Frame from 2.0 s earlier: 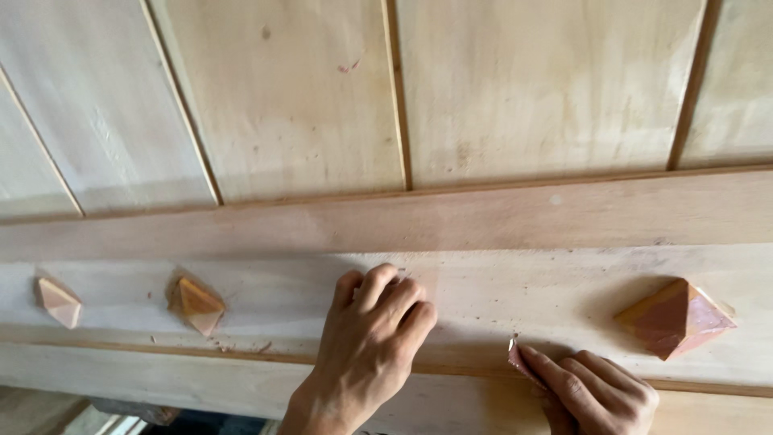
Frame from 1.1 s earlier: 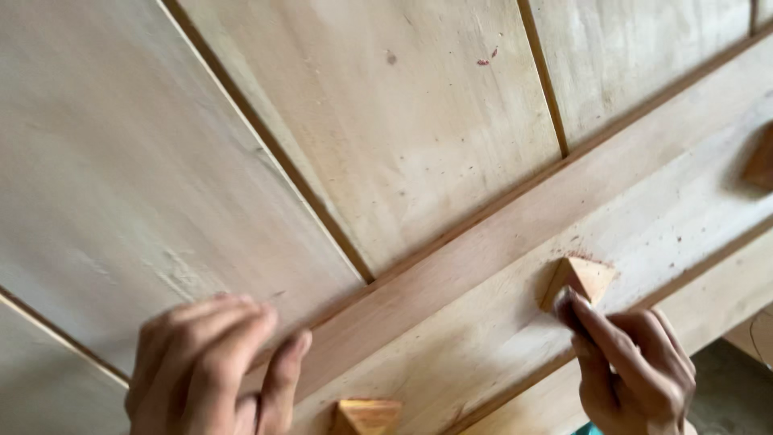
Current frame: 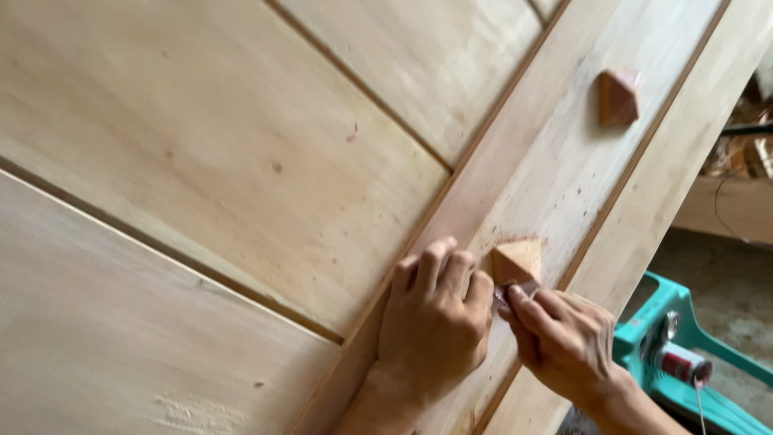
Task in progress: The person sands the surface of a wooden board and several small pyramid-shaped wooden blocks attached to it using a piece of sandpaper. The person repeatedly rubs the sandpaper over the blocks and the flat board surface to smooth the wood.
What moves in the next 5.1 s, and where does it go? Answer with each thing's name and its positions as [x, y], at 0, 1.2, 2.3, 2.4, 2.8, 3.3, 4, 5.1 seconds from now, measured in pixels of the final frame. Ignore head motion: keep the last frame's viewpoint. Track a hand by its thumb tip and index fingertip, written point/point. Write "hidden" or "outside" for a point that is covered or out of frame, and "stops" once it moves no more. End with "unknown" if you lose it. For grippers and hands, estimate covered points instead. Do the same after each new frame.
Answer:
small folded reddish-brown sandpaper: [507, 296] [504, 271] [496, 254] [500, 254] [504, 293] [500, 281] [498, 256] [505, 282]
left hand: [482, 292]/[475, 278] [472, 294]/[476, 281] [478, 284]/[485, 245] [469, 278]/[480, 236] [473, 288]/[486, 248] [472, 282]/[480, 243] [489, 293]/[484, 251] [481, 279]/[484, 249]
right hand: [500, 297]/[504, 285] [510, 284]/[508, 276] [509, 273]/[505, 267] [513, 267]/[507, 261] [518, 302]/[512, 296] [506, 292]/[508, 283] [511, 275]/[510, 268] [517, 290]/[509, 278]

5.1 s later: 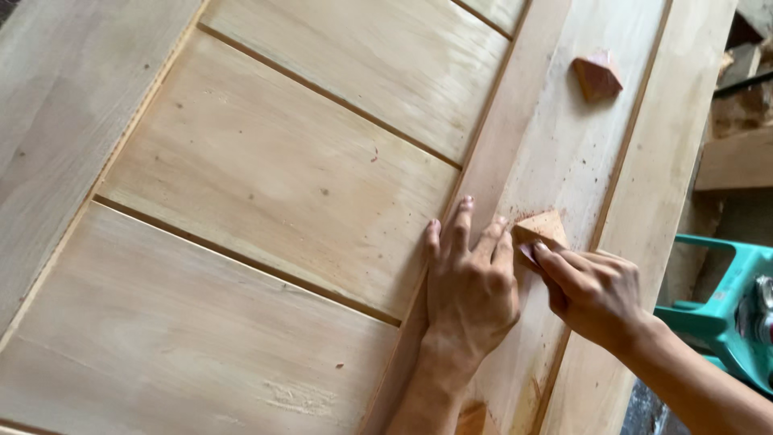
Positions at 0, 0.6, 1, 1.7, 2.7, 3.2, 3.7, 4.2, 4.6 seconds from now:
small folded reddish-brown sandpaper: [529, 251] [523, 246] [524, 234] [622, 313] [681, 151] [655, 44] [628, 59] [619, 72] [620, 73]
left hand: [503, 249]/[502, 226] [509, 252]/[505, 234] [507, 262]/[508, 238] [563, 265]/[540, 227] [622, 208]/[588, 208] [633, 176]/[622, 167] [606, 103]/[597, 49] [615, 92]/[598, 45] [608, 97]/[597, 45]
right hand: [542, 257]/[531, 247] [538, 253]/[529, 244] [536, 251]/[534, 237] [628, 321]/[620, 305] [711, 148]/[687, 146] [670, 48]/[656, 35] [627, 67]/[626, 44] [619, 79]/[623, 67] [624, 88]/[626, 66]

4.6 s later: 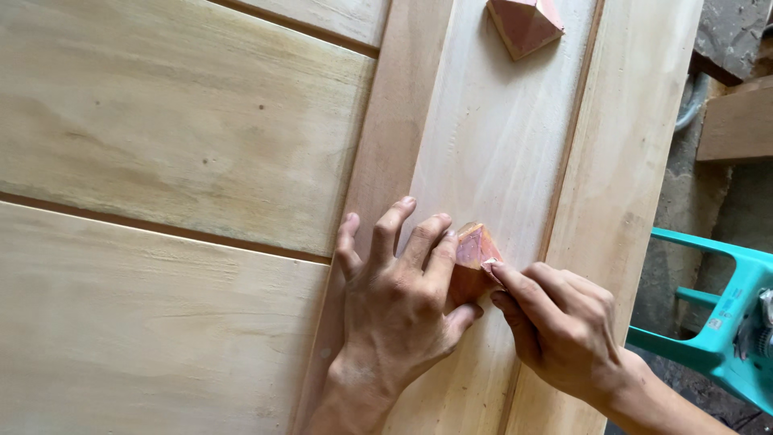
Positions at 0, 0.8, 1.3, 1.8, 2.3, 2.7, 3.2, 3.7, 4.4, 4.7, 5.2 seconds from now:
small folded reddish-brown sandpaper: [492, 271] [474, 241] [494, 267] [496, 284] [496, 285] [474, 235] [487, 251] [497, 275] [478, 230] [479, 227] [487, 248]
left hand: [478, 308]/[451, 239] [476, 304]/[451, 247] [480, 312]/[464, 234] [476, 322]/[479, 228] [478, 282]/[468, 285] [481, 294]/[453, 238] [480, 300]/[446, 245] [478, 302]/[448, 249] [478, 300]/[456, 239] [477, 294]/[459, 234] [478, 305]/[448, 245]
right hand: [500, 292]/[498, 265] [501, 272]/[484, 243] [503, 281]/[493, 260] [507, 291]/[501, 272] [508, 299]/[504, 278] [498, 266]/[487, 239] [502, 271]/[490, 252] [508, 284]/[495, 258] [483, 259]/[486, 242] [488, 259]/[491, 244] [491, 267]/[492, 257]

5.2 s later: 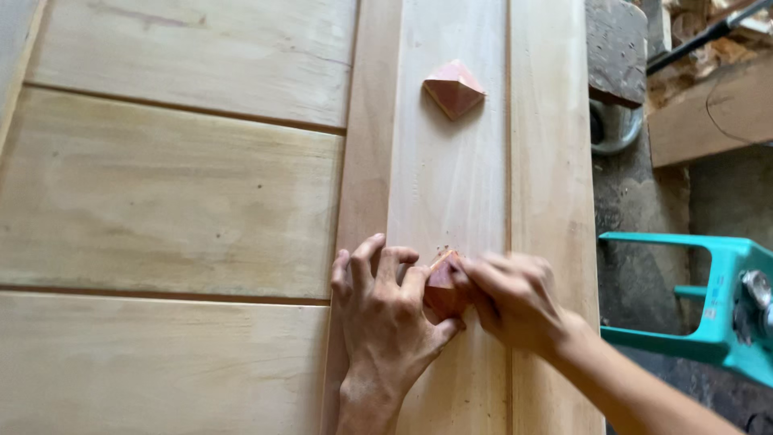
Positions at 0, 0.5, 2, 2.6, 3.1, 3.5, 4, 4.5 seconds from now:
small folded reddish-brown sandpaper: [457, 266] [465, 285] [464, 284] [468, 281] [464, 282] [503, 352] [593, 359] [481, 275]
left hand: [461, 317]/[425, 270] [459, 316]/[426, 278] [466, 313]/[429, 272] [464, 312]/[429, 272] [472, 317]/[428, 276] [465, 329]/[428, 271] [543, 371]/[498, 341] [466, 293]/[425, 260]
right hand: [463, 281]/[462, 273] [464, 286]/[464, 272] [458, 287]/[460, 281] [465, 285]/[465, 275] [466, 284]/[463, 275] [510, 367]/[500, 344] [587, 355]/[582, 346] [497, 289]/[485, 269]

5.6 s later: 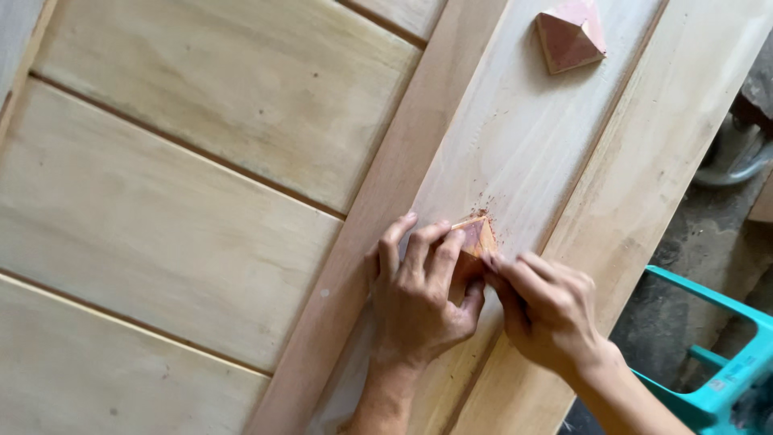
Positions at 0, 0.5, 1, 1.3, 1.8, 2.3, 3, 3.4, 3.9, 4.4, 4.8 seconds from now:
small folded reddish-brown sandpaper: [490, 263] [513, 220] [642, 149] [506, 158] [468, 223] [456, 239] [461, 235] [473, 214] [471, 219] [460, 202] [479, 218]
left hand: [472, 280]/[457, 232] [476, 288]/[461, 233] [528, 283]/[507, 283] [482, 248]/[435, 265] [472, 263]/[430, 274] [486, 252]/[448, 277] [485, 268]/[450, 287] [484, 267]/[447, 288] [475, 268]/[445, 288] [482, 266]/[448, 284] [483, 265]/[446, 287]
right hand: [493, 269]/[490, 255] [522, 227]/[518, 211] [661, 145]/[625, 124] [524, 163]/[486, 137] [455, 214]/[458, 213] [448, 233]/[446, 233] [457, 231]/[449, 227] [469, 225]/[464, 207] [455, 225]/[484, 213] [445, 217]/[476, 204] [458, 228]/[484, 218]

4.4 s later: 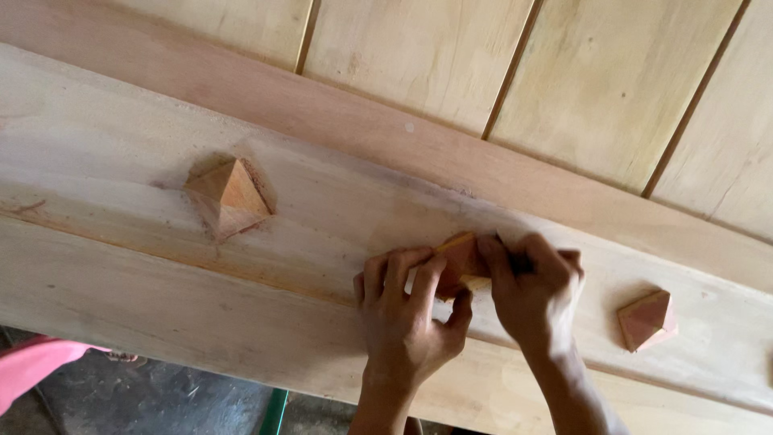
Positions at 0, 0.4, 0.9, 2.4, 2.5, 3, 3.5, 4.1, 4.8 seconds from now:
small folded reddish-brown sandpaper: [510, 256] [504, 277] [504, 257] [512, 283] [513, 282] [509, 287] [508, 245] [507, 259] [512, 281]
right hand: [490, 243]/[510, 271] [488, 258]/[504, 281] [478, 238]/[498, 266] [485, 253]/[503, 283] [482, 257]/[500, 284] [479, 254]/[495, 282] [485, 231]/[500, 262] [486, 241]/[498, 268] [492, 251]/[501, 265]

